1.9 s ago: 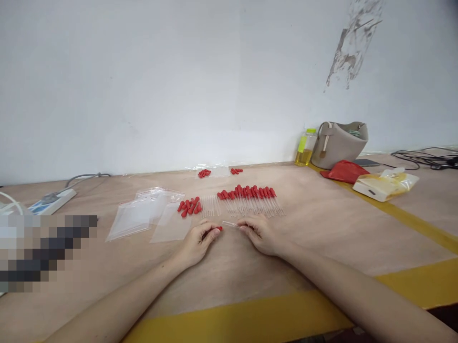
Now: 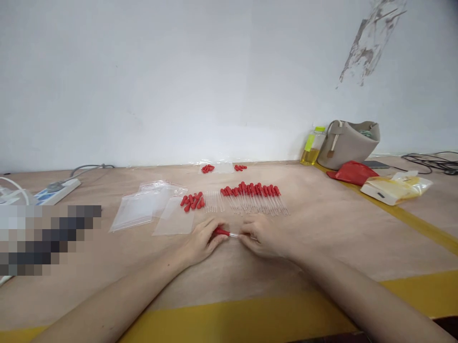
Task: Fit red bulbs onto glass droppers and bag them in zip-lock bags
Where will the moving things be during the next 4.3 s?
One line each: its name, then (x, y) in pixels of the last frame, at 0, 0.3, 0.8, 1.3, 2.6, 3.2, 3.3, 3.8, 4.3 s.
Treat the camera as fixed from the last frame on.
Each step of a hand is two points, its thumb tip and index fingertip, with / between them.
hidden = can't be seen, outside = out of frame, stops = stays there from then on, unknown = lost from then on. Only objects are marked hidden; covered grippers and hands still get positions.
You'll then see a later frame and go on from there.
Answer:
red rubber bulb: (223, 232) (244, 209) (251, 207) (239, 187) hidden hidden hidden hidden hidden
glass dropper tube: (237, 235) (253, 216) (257, 217) (244, 197) hidden hidden hidden hidden hidden
red rubber bulb: hidden hidden hidden hidden (183, 200) (178, 196) (203, 208) (220, 221) (218, 226)
glass dropper tube: hidden hidden hidden hidden (216, 202) (238, 213) (240, 212) (234, 221) (233, 227)
left hand: (225, 234)/(227, 228) (219, 228)/(217, 233) (220, 230)/(217, 236) (219, 233)/(222, 234) (182, 203)/(185, 198) (186, 198)/(186, 193) (203, 210)/(202, 208) (218, 223)/(223, 221) (222, 229)/(225, 228)
right hand: (242, 237)/(245, 244) (250, 219)/(256, 224) (258, 222)/(265, 224) (244, 197)/(246, 203) (220, 202)/(222, 203) (249, 215)/(243, 214) (248, 217)/(243, 217) (243, 224)/(237, 224) (240, 230)/(234, 232)

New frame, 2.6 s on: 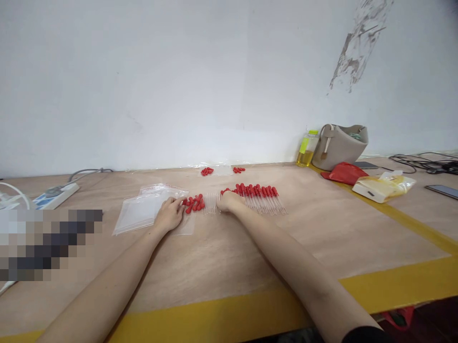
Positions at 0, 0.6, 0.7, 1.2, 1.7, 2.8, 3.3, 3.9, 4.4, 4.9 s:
red rubber bulb: (185, 202) (181, 198) (206, 209) (223, 221) (221, 226) (223, 237) (219, 228) (243, 192) (236, 192) hidden
glass dropper tube: (218, 203) (240, 213) (242, 212) (236, 220) (235, 226) (235, 235) (234, 227) (248, 201) hidden hidden
left hand: (184, 205)/(187, 200) (189, 200)/(189, 194) (206, 211)/(205, 209) (221, 222)/(226, 221) (225, 228)/(227, 228) (230, 237)/(230, 244) (225, 229)/(228, 230) (203, 211)/(198, 218) (193, 210)/(192, 207) (191, 210)/(192, 208)
right hand: (221, 204)/(223, 204) (250, 214)/(244, 214) (249, 216)/(245, 216) (245, 223)/(239, 223) (242, 229)/(236, 231) (240, 234)/(242, 241) (243, 226)/(240, 229) (247, 202)/(249, 210) (236, 197)/(239, 202) (224, 199)/(228, 204)

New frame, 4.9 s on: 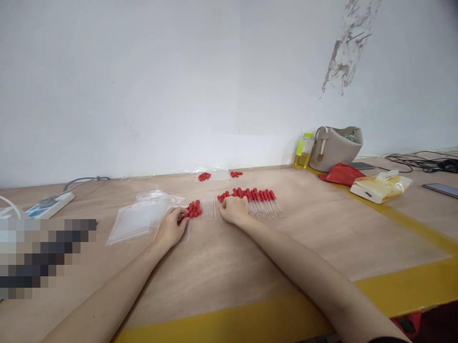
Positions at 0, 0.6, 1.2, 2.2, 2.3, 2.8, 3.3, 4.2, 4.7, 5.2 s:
red rubber bulb: hidden (184, 212) (213, 226) (219, 238) (219, 239) (218, 243) (220, 230) (234, 197) hidden hidden
glass dropper tube: hidden (213, 209) (234, 216) (230, 234) (230, 235) (231, 240) (234, 232) hidden hidden hidden
left hand: (187, 217)/(188, 215) (180, 216)/(185, 207) (216, 231)/(218, 227) (222, 240)/(225, 244) (223, 240)/(225, 246) (225, 244)/(223, 251) (215, 232)/(215, 214) (212, 234)/(201, 241) (187, 208)/(189, 204) (189, 209)/(191, 205)
right hand: (221, 204)/(225, 209) (216, 209)/(216, 211) (243, 221)/(236, 220) (237, 233)/(234, 238) (237, 233)/(236, 238) (234, 239)/(236, 247) (239, 232)/(238, 237) (230, 199)/(237, 203) (216, 206)/(218, 200) (212, 209)/(216, 201)

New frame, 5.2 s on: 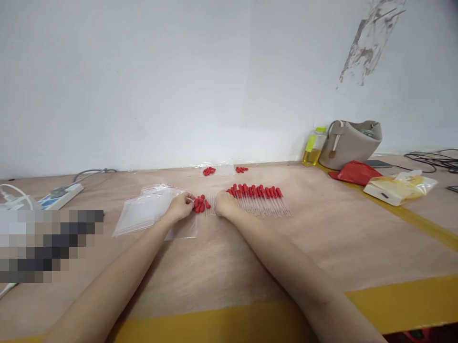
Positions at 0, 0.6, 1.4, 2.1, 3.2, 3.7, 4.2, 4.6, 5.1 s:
red rubber bulb: (195, 201) (205, 212) (220, 226) (224, 235) (224, 229) (251, 182) (247, 188) hidden hidden
glass dropper tube: (215, 205) (249, 203) (234, 227) (237, 235) (235, 229) (256, 192) hidden hidden hidden
left hand: (193, 204)/(195, 200) (204, 215)/(208, 211) (225, 231)/(222, 229) (227, 236)/(230, 237) (222, 233)/(230, 228) (202, 216)/(199, 217) (199, 215)/(199, 215) (209, 202)/(204, 203) (209, 205)/(205, 209)
right hand: (216, 205)/(220, 197) (253, 205)/(247, 204) (241, 231)/(234, 230) (244, 234)/(240, 236) (238, 231)/(236, 235) (256, 193)/(257, 188) (246, 195)/(247, 193) (217, 201)/(222, 200) (215, 200)/(220, 200)

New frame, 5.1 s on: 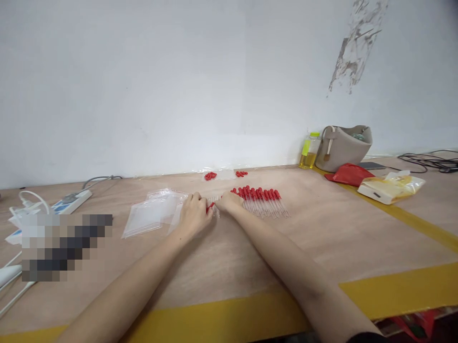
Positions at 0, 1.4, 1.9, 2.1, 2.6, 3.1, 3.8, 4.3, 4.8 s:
red rubber bulb: (211, 206) (222, 229) (227, 239) (227, 241) (227, 222) (258, 188) hidden hidden hidden
glass dropper tube: (218, 206) (236, 230) (240, 237) (240, 239) (240, 226) (264, 195) hidden hidden hidden
glass dropper tube: hidden hidden hidden hidden hidden hidden hidden (215, 206) (236, 205)
left hand: (211, 207)/(207, 210) (225, 230)/(227, 232) (231, 241)/(233, 244) (233, 245)/(234, 246) (217, 229)/(222, 218) (205, 223)/(199, 226) (202, 212)/(199, 209) (210, 205)/(199, 207) (203, 206)/(201, 203)
right hand: (217, 202)/(222, 202) (243, 233)/(242, 236) (245, 234)/(243, 237) (244, 237)/(246, 242) (247, 227)/(243, 229) (262, 195)/(265, 202) (233, 207)/(232, 207) (217, 207)/(216, 199) (241, 210)/(237, 210)

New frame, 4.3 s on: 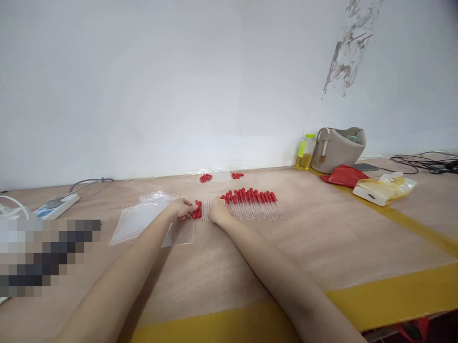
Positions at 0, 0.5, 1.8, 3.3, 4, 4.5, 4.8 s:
red rubber bulb: (197, 204) (190, 205) (220, 234) (236, 198) (230, 197) hidden hidden
glass dropper tube: (210, 210) (231, 208) (232, 232) (244, 204) (229, 209) hidden hidden
left hand: (205, 208)/(193, 211) (197, 210)/(195, 206) (225, 236)/(226, 237) (194, 214)/(188, 223) (193, 218)/(190, 219) (194, 219)/(190, 221) (195, 206)/(192, 207)
right hand: (212, 211)/(211, 202) (236, 214)/(232, 213) (238, 233)/(235, 236) (242, 205)/(245, 213) (230, 204)/(235, 208) (233, 204)/(236, 206) (220, 208)/(222, 211)

